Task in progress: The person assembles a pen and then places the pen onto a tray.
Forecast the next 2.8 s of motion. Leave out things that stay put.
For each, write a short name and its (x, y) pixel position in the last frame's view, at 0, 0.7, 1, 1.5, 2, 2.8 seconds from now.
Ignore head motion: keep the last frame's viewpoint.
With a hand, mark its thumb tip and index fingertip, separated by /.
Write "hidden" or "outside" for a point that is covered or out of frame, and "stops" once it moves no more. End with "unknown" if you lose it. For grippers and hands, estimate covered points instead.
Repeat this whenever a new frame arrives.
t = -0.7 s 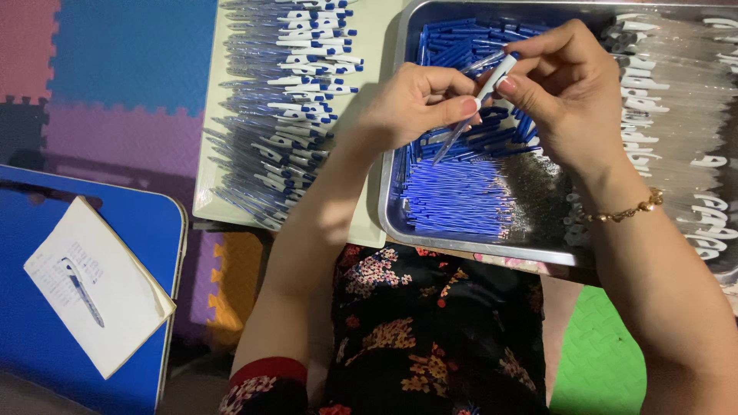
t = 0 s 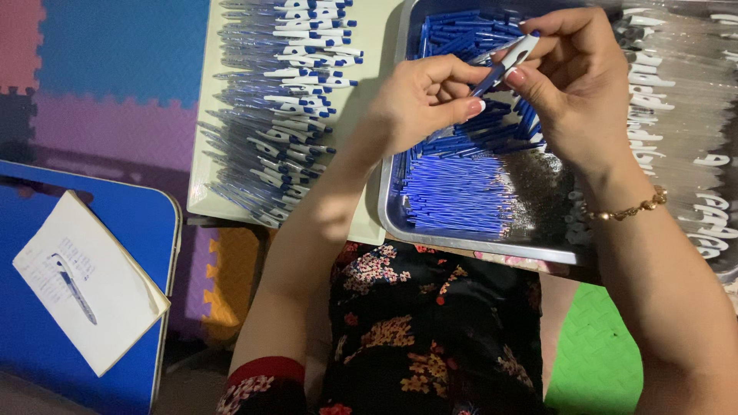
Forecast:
clear pen with white and blue clip: (489, 81) (487, 82) (487, 72) (496, 78) (451, 42) (435, 29)
left hand: (481, 105)/(492, 76) (480, 99)/(488, 84) (477, 93)/(489, 75) (475, 105)/(491, 93) (450, 56)/(468, 26) (431, 40)/(449, 10)
right hand: (508, 72)/(533, 30) (496, 64)/(533, 32) (514, 49)/(529, 25) (578, 20)/(573, 34) (485, 100)/(489, 92) (511, 70)/(512, 63)

